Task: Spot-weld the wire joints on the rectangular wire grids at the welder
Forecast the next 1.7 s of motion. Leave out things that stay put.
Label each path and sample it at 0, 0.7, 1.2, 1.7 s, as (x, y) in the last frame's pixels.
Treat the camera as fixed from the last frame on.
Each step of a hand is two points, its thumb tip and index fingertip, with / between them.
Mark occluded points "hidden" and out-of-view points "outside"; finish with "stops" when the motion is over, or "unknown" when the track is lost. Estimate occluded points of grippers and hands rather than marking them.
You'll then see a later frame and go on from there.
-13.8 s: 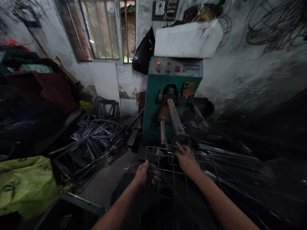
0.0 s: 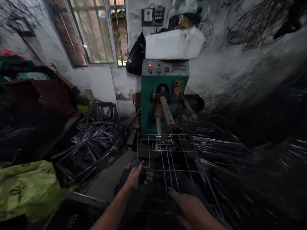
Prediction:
rectangular wire grid: (171, 169) (170, 165) (171, 167) (164, 149)
left hand: (142, 164)/(147, 169) (142, 160)/(148, 166) (143, 160)/(149, 166) (140, 147)/(147, 150)

